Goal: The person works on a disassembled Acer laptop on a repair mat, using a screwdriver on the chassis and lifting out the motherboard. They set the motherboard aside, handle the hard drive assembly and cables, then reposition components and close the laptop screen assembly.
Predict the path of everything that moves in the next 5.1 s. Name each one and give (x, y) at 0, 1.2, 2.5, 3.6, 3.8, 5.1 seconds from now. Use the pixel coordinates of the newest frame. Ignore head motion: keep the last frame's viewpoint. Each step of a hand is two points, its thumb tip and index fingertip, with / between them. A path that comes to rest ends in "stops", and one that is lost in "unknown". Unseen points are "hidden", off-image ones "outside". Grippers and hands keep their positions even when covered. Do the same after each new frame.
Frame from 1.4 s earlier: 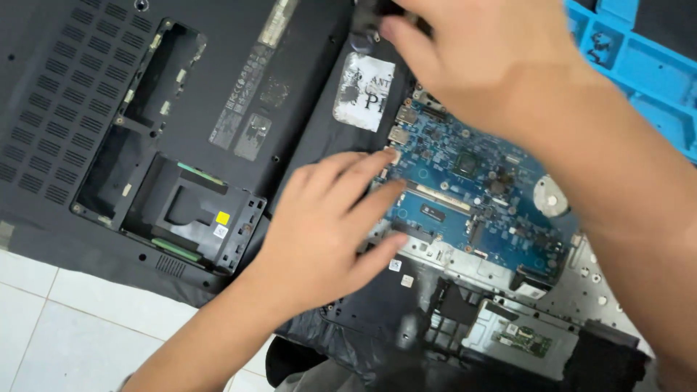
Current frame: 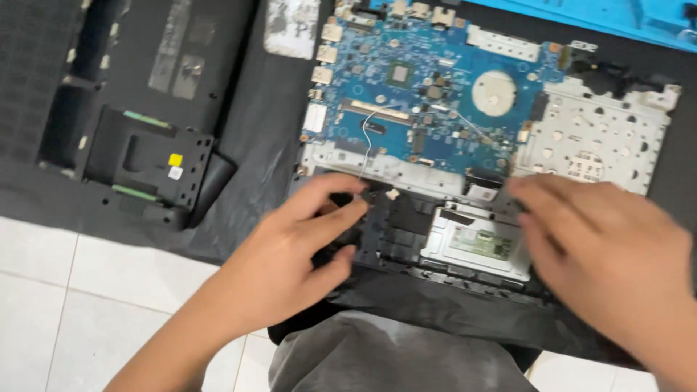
black speaker module with connector lead: (342, 212) (283, 194) (294, 178) stops
thin blue and white speaker wire: (463, 120) (378, 106) (369, 100) (367, 147) (366, 157) (312, 219)
left hand: (349, 252)/(363, 207) (282, 226)/(255, 209) (292, 245)/(266, 213) (282, 246)/(271, 206) (283, 246)/(271, 209) (293, 255)/(284, 222)
right hand: (526, 214)/(516, 184) (298, 194)/(276, 174) (323, 220)/(309, 190) (311, 235)/(285, 224) (312, 228)/(295, 220) (356, 240)/(324, 218)

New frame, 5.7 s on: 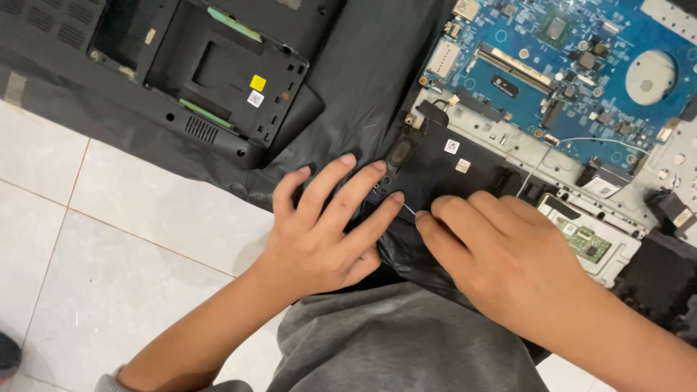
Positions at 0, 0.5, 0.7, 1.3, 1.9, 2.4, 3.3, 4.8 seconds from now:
thin blue and white speaker wire: (412, 210) (432, 217) (437, 217) (449, 232) (464, 250) (473, 252) (504, 277) (496, 272)
left hand: (371, 231)/(393, 196) (383, 239)/(412, 206) (385, 243)/(415, 203) (404, 268)/(432, 222) (405, 265)/(444, 233) (410, 271)/(450, 241) (459, 307)/(489, 269) (473, 304)/(475, 266)
right hand: (454, 250)/(429, 218) (472, 255)/(451, 219) (474, 252)/(461, 221) (479, 279)/(462, 241) (498, 284)/(486, 260) (504, 280)/(496, 266) (525, 305)/(523, 290) (525, 311)/(525, 287)

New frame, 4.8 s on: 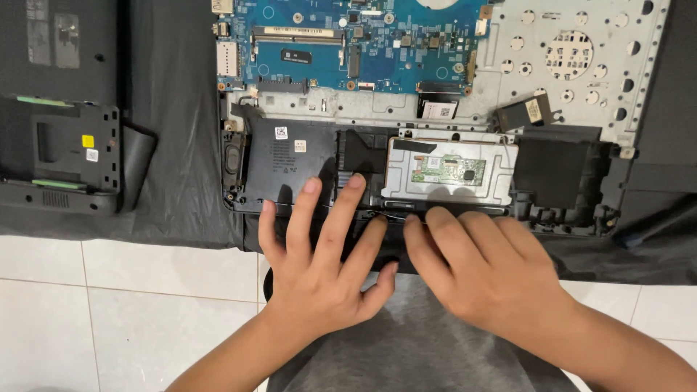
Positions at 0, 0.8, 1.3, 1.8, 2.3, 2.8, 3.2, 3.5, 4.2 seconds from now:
black speaker module with beige label: (525, 113) (525, 113) (516, 111) (533, 167) (541, 172) (570, 189) (569, 188) (580, 184) (625, 173)
thin blue and white speaker wire: (396, 217) (392, 215) (397, 213) (435, 217) (468, 219) (482, 218) (487, 219) (483, 217) (478, 218)
left hand: (391, 258)/(376, 220) (378, 256)/(378, 214) (383, 255)/(375, 215) (403, 263)/(410, 223) (450, 272)/(450, 223) (459, 270)/(465, 223) (463, 264)/(456, 222) (469, 268)/(456, 226) (468, 262)/(454, 220)
right hand: (442, 242)/(426, 219) (423, 235)/(412, 216) (434, 225)/(415, 212) (490, 228)/(470, 216) (507, 239)/(489, 224) (519, 245)/(500, 224) (510, 233)/(510, 221) (501, 220)/(522, 218) (497, 227)/(519, 225)

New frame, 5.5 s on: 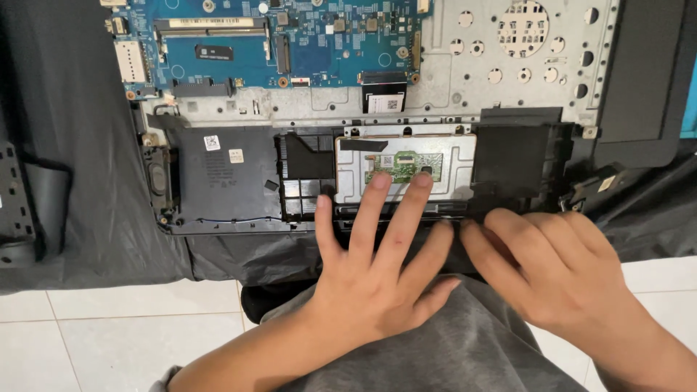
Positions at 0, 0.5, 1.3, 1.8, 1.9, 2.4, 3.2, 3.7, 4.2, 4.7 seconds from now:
thin blue and white speaker wire: (455, 219) (454, 219) (454, 221) (452, 217) (453, 217) (463, 217) (506, 224) (512, 234) (512, 224) (373, 228)
left hand: (452, 274)/(441, 224) (443, 270)/(433, 229) (448, 273)/(437, 226) (440, 270)/(442, 220) (440, 269)/(443, 222) (447, 251)/(453, 225) (484, 281)/(477, 228) (480, 282)/(482, 235) (483, 276)/(480, 224) (522, 278)/(530, 225)
right hand: (499, 249)/(473, 222) (490, 232)/(469, 219) (505, 266)/(476, 232) (489, 248)/(469, 224) (492, 248)/(469, 223) (500, 232)/(487, 217) (556, 231)/(546, 220) (568, 238)/(555, 225) (560, 239)/(545, 220) (570, 234)/(562, 216)

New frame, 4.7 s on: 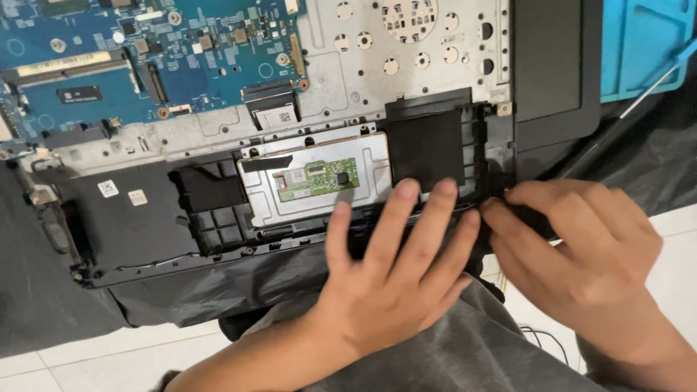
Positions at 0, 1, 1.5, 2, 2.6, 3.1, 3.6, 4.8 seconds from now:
black speaker module with beige label: hidden (535, 192) (522, 164) (501, 142) (496, 157) (494, 140) (494, 144) (491, 146)
left hand: (463, 269)/(460, 215) (476, 262)/(470, 216) (486, 267)/(472, 206) (484, 269)/(468, 201) (486, 272)/(475, 205) (488, 275)/(476, 203) (487, 276)/(478, 207) (490, 270)/(473, 205)
right hand: (504, 218)/(490, 202) (557, 207)/(538, 170) (521, 183)/(498, 152) (504, 155)/(494, 116) (521, 169)/(517, 133) (497, 150)/(510, 109) (515, 132)/(518, 112) (508, 149)/(504, 117)

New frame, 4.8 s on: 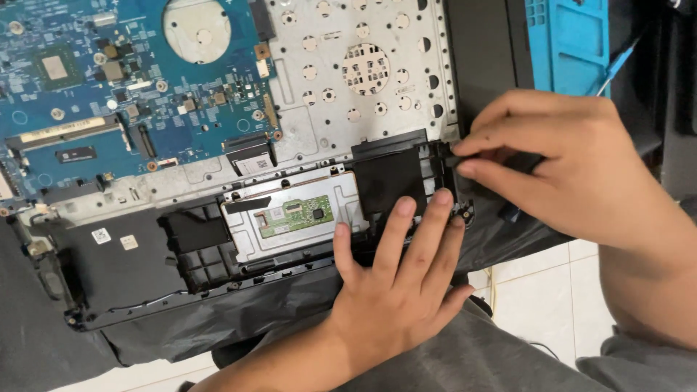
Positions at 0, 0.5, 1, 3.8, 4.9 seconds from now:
black speaker module with beige label: (455, 174) (458, 181) (432, 196) stops
copper heatsink with heat pipe: hidden hidden hidden outside (52, 7)
left hand: (467, 283)/(445, 226) (465, 288)/(453, 223) (318, 299)/(273, 249) outside (54, 9)/(40, 10)
right hand: (470, 176)/(463, 149) (472, 199)/(465, 153) (464, 202)/(466, 136) (500, 152)/(511, 98) (459, 163)/(469, 106)

